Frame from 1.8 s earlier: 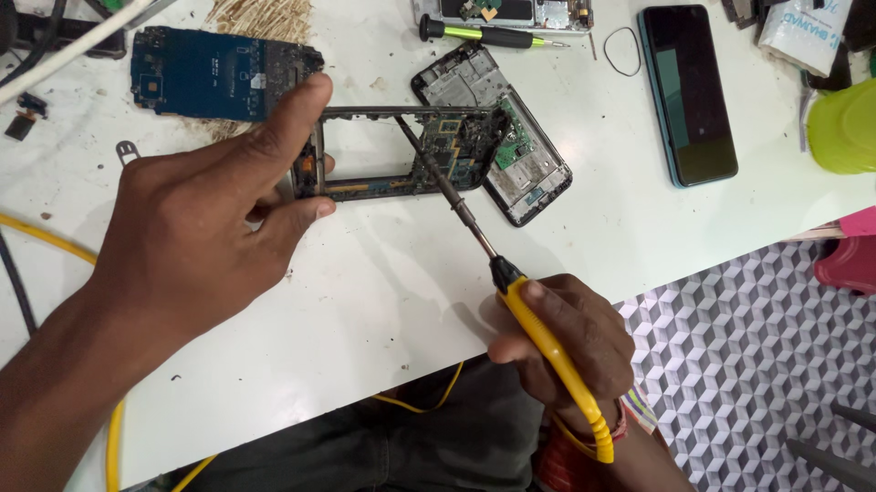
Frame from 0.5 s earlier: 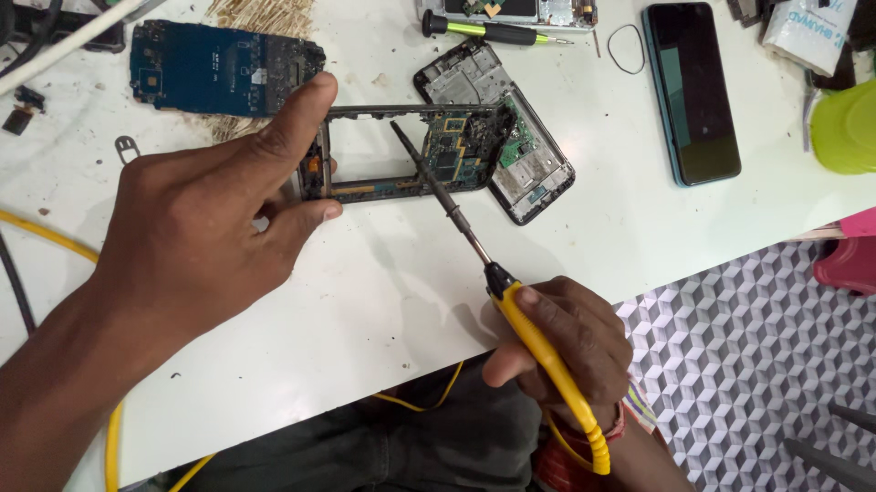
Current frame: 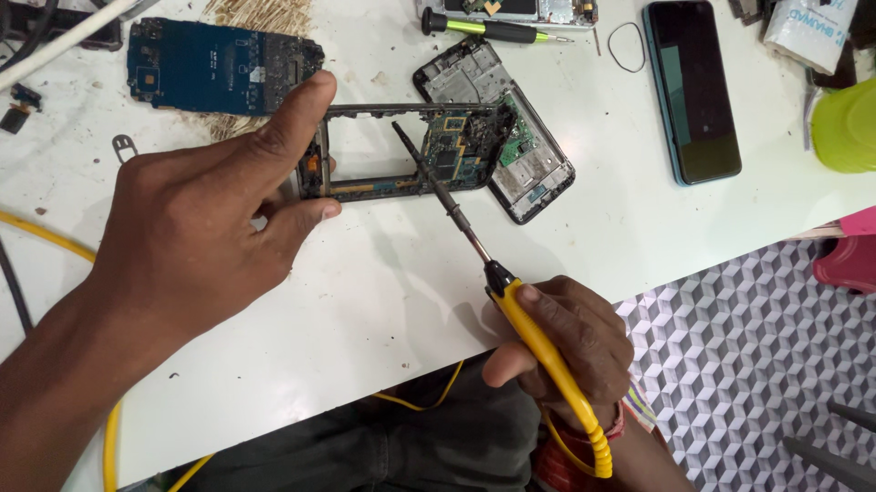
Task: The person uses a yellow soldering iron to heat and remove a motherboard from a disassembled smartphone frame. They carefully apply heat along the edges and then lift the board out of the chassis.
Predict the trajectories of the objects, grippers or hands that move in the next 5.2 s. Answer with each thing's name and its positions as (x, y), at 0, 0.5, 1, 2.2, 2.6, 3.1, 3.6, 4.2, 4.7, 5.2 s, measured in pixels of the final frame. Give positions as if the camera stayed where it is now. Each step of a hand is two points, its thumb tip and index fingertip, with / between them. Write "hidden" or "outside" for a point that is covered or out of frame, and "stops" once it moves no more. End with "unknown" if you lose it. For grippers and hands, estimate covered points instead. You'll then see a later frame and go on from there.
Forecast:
yellow soldering iron: (516, 306) (526, 299) (584, 275) (567, 317) (456, 304) (328, 313) (355, 307) (289, 202) (335, 196) (340, 201)
black phone frame with motherboard: (402, 152) (403, 149) (404, 152) (381, 115) stops
blue circuit board: (223, 68) (223, 68) (223, 68) (223, 68) (223, 68) (223, 68) (234, 41) (558, 151) (539, 129) (511, 118)
left hand: (330, 211)/(325, 74) (330, 209)/(326, 77) (329, 213)/(323, 81) (365, 329)/(409, 304) (339, 464)/(393, 407) outside/(293, 413) (400, 450)/(343, 382) (318, 216)/(298, 156) (321, 196)/(327, 152) (328, 200)/(335, 160)
right hand: (485, 369)/(527, 286) (506, 367)/(549, 280) (617, 314)/(574, 277) (537, 352)/(590, 304) (429, 345)/(470, 322) (508, 9)/outside (278, 69)/(282, 13) (608, 122)/(602, 77) (528, 159)/(580, 81) (511, 152)/(548, 70)

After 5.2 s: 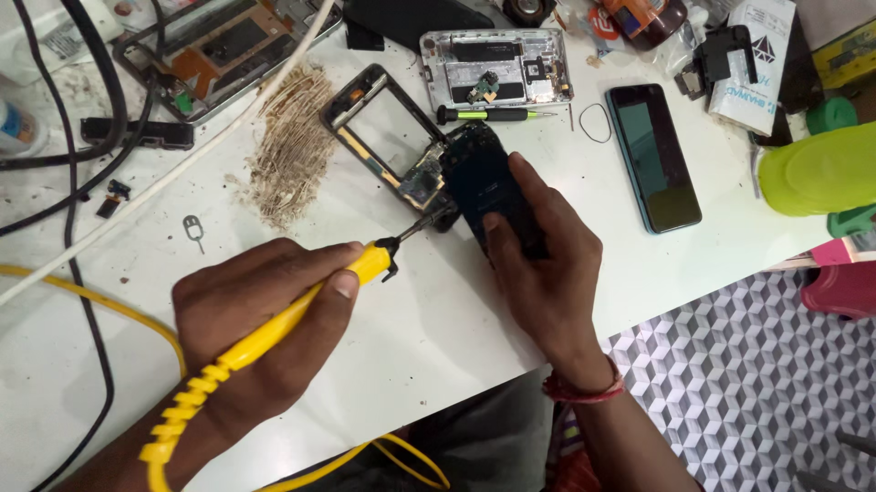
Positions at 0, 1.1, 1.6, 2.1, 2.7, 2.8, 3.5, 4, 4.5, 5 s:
yellow soldering iron: (356, 273) (325, 262) (304, 247) (281, 227) (265, 207) (271, 200) (392, 310) (421, 338) (408, 329) (408, 322)
blue circuit board: (490, 194) (505, 192) (514, 194) (541, 188) (549, 239) (532, 269) (595, 228) (606, 229) (608, 214) (579, 210)
left hand: (347, 273)/(351, 242) (304, 262)/(316, 227) (277, 249)/(292, 222) (231, 222)/(267, 205) (223, 207)/(253, 188) (232, 208)/(255, 180) (386, 332)/(416, 321) (384, 403)/(406, 357) (387, 350)/(384, 345) (389, 353)/(379, 345)
right hand: (494, 220)/(516, 155) (504, 225)/(542, 160) (509, 221)/(552, 167) (521, 216)/(569, 174) (521, 225)/(559, 216) (531, 239)/(560, 238) (581, 245)/(614, 206) (608, 245)/(664, 203) (612, 231)/(667, 194) (590, 220)/(638, 180)

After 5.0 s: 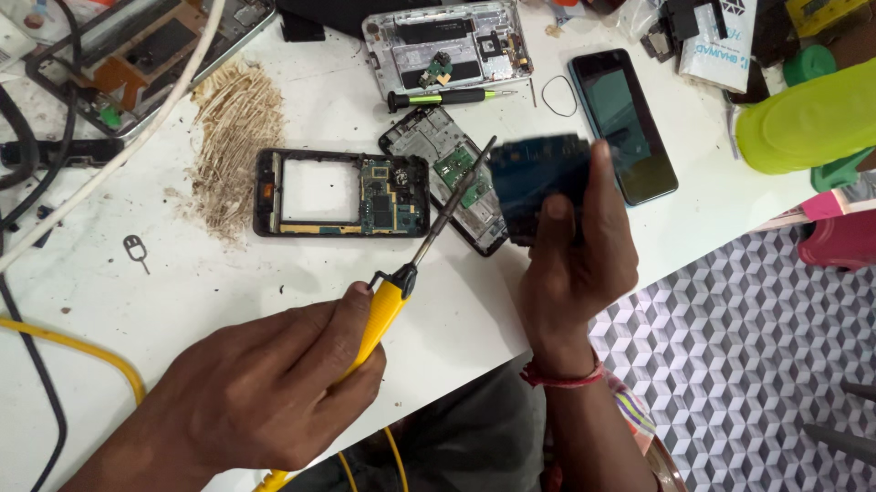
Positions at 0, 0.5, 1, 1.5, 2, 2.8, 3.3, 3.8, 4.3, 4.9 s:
yellow soldering iron: (378, 314) (386, 322) (371, 318) (363, 310) (314, 266) (256, 239) (260, 244) (261, 239) (293, 257) (355, 324)
blue circuit board: (542, 186) (573, 185) (552, 196) (529, 178) (555, 171) (561, 184) (538, 187) (511, 197) (564, 200) (533, 188)
left hand: (361, 348)/(350, 341) (360, 352)/(355, 344) (356, 349)/(353, 348) (332, 375)/(375, 336) (294, 315)/(305, 292) (190, 255)/(227, 235) (190, 260)/(230, 249) (190, 262)/(227, 245) (259, 288)/(284, 278) (322, 382)/(349, 363)
right hand: (558, 196)/(601, 151) (580, 198)/(633, 152) (568, 201)/(613, 161) (560, 183)/(600, 147) (565, 180)/(601, 144) (572, 202)/(613, 169) (555, 200)/(595, 161) (525, 209)/(576, 171) (578, 212)/(616, 182) (555, 191)/(581, 160)

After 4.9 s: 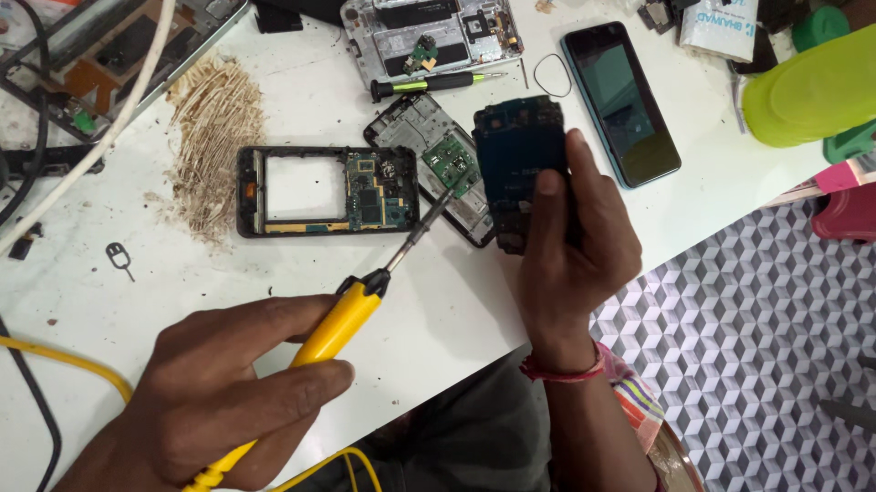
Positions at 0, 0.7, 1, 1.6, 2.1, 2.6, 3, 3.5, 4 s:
yellow soldering iron: (341, 324) (340, 332) (338, 324) (349, 339) (373, 350) (360, 340) (348, 336) (310, 297) (282, 288)
blue circuit board: (523, 172) (494, 165) (528, 166) (509, 173) (518, 185) (537, 181) (548, 177) (564, 178) (555, 167)
left hand: (310, 385)/(335, 365) (317, 366)/(325, 363) (317, 361)/(322, 357) (342, 385)/(341, 370) (351, 416)/(384, 384) (365, 404)/(359, 379) (346, 402)/(352, 379) (275, 345)/(300, 330) (258, 333)/(282, 307)
right hand: (547, 174)/(571, 140) (520, 174)/(543, 137) (557, 175)/(577, 147) (562, 174)/(559, 144) (561, 168)/(543, 144) (577, 166)/(558, 141) (584, 163)/(566, 143) (600, 170)/(589, 149) (607, 173)/(608, 147)

